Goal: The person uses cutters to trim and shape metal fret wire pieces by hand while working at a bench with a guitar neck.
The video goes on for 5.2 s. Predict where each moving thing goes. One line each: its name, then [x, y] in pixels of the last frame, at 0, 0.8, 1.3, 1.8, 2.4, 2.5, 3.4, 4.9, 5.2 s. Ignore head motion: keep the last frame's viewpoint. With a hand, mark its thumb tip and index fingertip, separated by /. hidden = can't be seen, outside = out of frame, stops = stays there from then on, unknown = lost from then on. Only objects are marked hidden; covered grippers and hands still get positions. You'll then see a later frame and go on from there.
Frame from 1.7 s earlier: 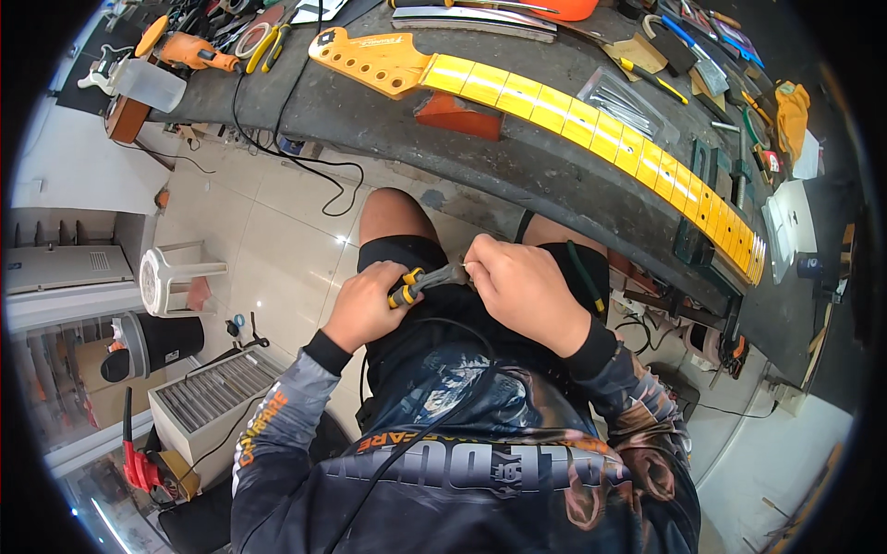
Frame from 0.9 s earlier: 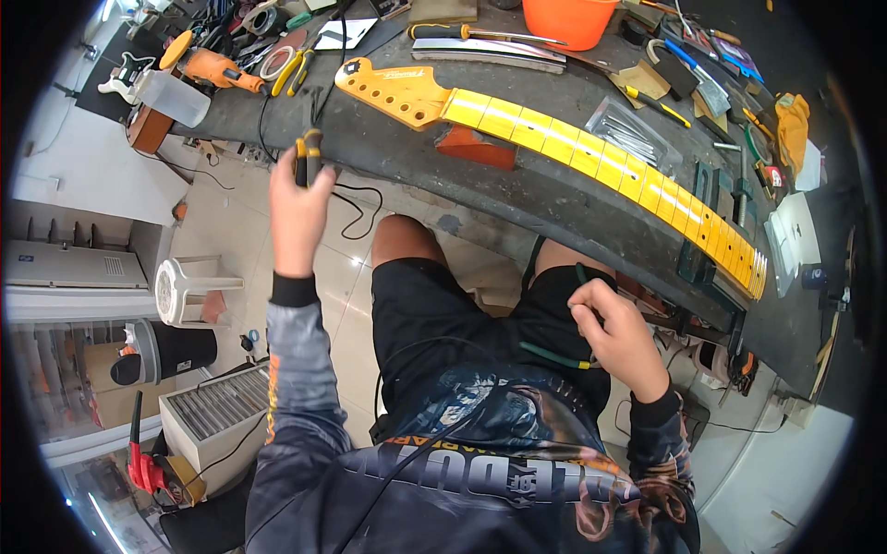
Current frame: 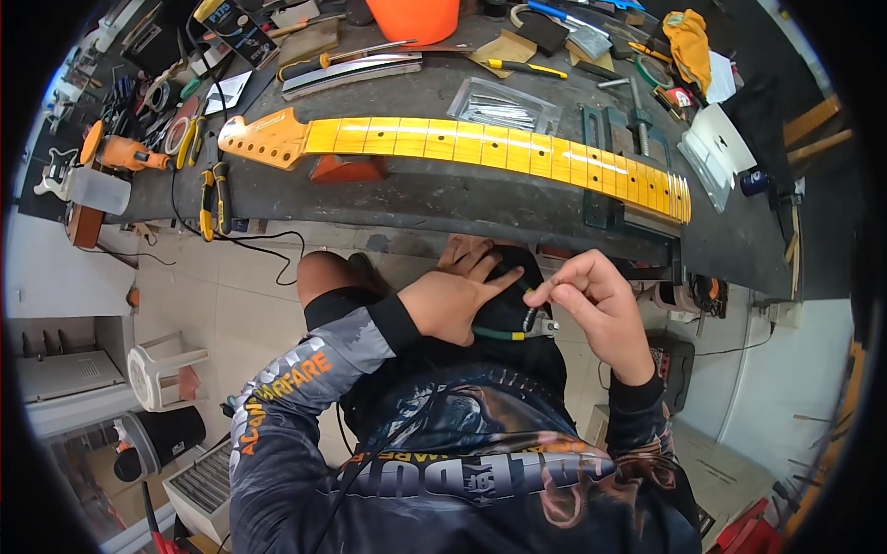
green-handled cutters: [521, 323] [398, 294] [447, 274] [447, 278] [430, 286] [423, 280] [438, 282] [398, 272] [440, 280]
fret wire piece: [550, 284] [519, 256] [494, 235] [495, 233] [485, 239] stops
left hand: [473, 335]/[517, 275] [412, 321]/[409, 267] [430, 319]/[429, 250] [425, 324]/[435, 253] [429, 315]/[424, 281] [418, 315]/[411, 270] [425, 320]/[426, 262] [412, 301]/[399, 256] [430, 319]/[424, 255]
right hand: [555, 287]/[556, 283] [534, 266]/[531, 256] [496, 244]/[494, 234] [498, 245]/[496, 237] [490, 247]/[491, 244] [489, 247]/[487, 243] stops

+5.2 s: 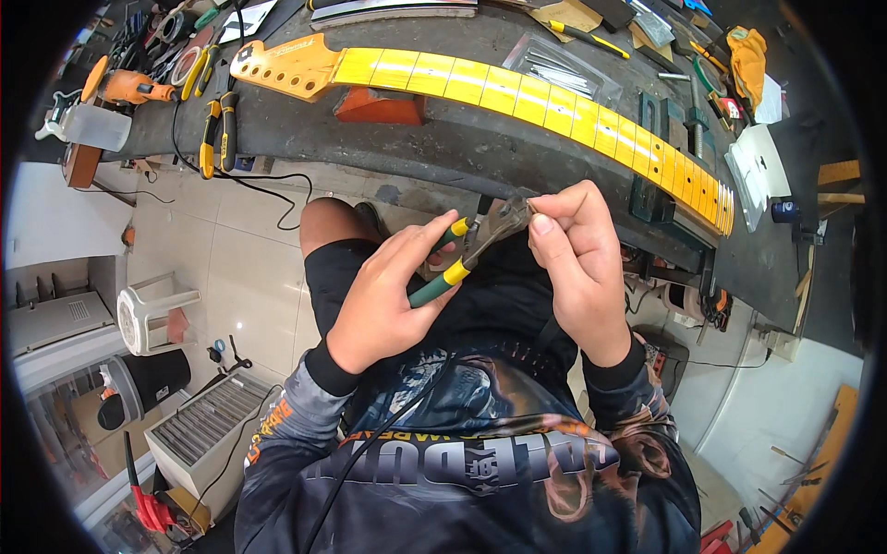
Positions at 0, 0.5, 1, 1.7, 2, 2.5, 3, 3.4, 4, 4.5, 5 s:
green-handled cutters: [470, 245] [469, 245] [441, 232] [471, 244] [453, 245] [464, 246] [475, 246] [474, 245] [445, 236] [513, 162] [600, 153]
fret wire piece: [532, 208] [530, 210] [532, 207] [532, 211] [532, 207] [537, 206] [539, 204] [537, 206] [539, 206] [558, 229] [630, 277]
left hand: [451, 286]/[456, 215] [448, 285]/[457, 215] [431, 267]/[433, 219] [448, 283]/[457, 217] [449, 269]/[444, 245] [448, 279]/[452, 215] [453, 288]/[459, 218] [454, 287]/[460, 217] [440, 255]/[433, 243] [561, 256]/[547, 199] [640, 281]/[627, 215]
right hand: [536, 221]/[532, 211] [533, 221]/[531, 216] [536, 217]/[534, 210] [534, 221]/[532, 217] [534, 218]/[533, 213] [544, 217]/[534, 210] [545, 216]/[538, 208] [538, 220]/[536, 209] [543, 217]/[540, 216] [574, 237]/[569, 237] [604, 324]/[650, 243]

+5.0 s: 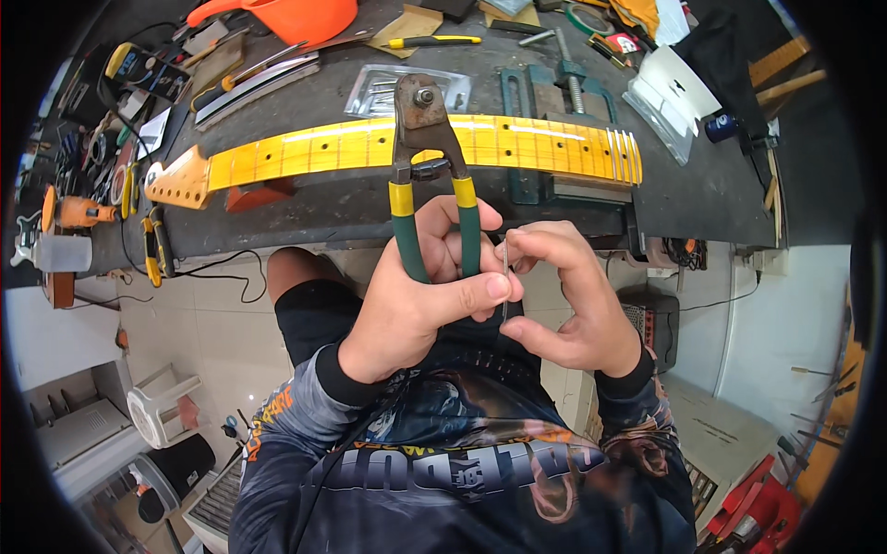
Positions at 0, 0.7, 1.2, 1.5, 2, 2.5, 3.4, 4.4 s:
green-handled cutters: [430, 166] [519, 260] [544, 310] [544, 311] [544, 312] [544, 310] [336, 230] [383, 267]
fret wire piece: [506, 277] [618, 163] [614, 158] [613, 164] [615, 164] [615, 164] [425, 279] [412, 213]
left hand: [508, 281]/[490, 212] [515, 303]/[529, 245] [501, 321]/[529, 280] [489, 328]/[529, 285] [483, 327]/[527, 287] [485, 326]/[529, 284] [415, 295]/[402, 227] [364, 315]/[362, 239]
right hand: [505, 328]/[510, 237] [629, 204]/[621, 126] [629, 198]/[610, 127] [629, 202]/[610, 131] [633, 203]/[612, 133] [630, 202]/[610, 131] [435, 321]/[411, 236] [423, 223]/[415, 205]

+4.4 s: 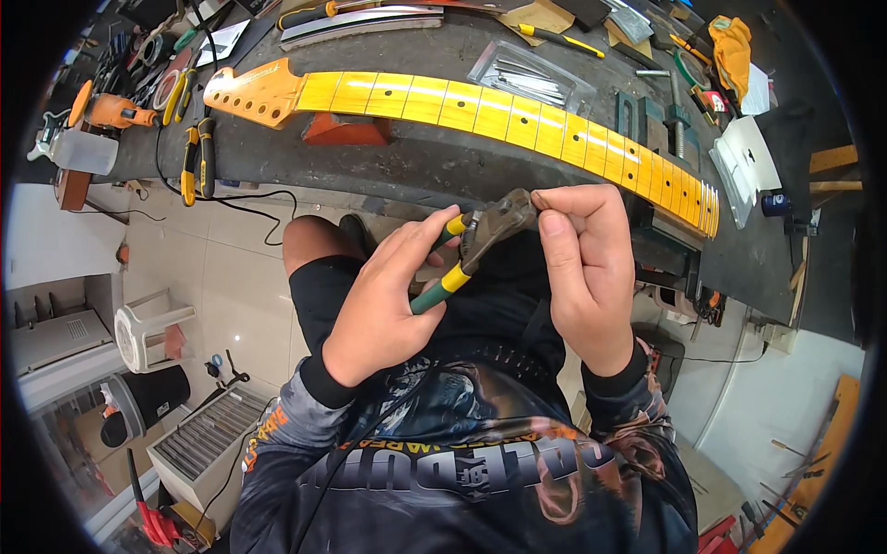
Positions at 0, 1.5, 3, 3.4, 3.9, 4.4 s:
green-handled cutters: [468, 247] [460, 253] [453, 246] [464, 248] [462, 251] [382, 216]
left hand: [431, 291]/[455, 212] [447, 287]/[450, 240] [448, 274]/[447, 220] [450, 289]/[452, 214] [449, 291]/[452, 222] [433, 252]/[423, 219]
right hand: [545, 217]/[540, 196] [526, 221]/[522, 200] [533, 218]/[529, 205] [532, 220]/[527, 207] [527, 221]/[522, 209] [534, 223]/[521, 218]

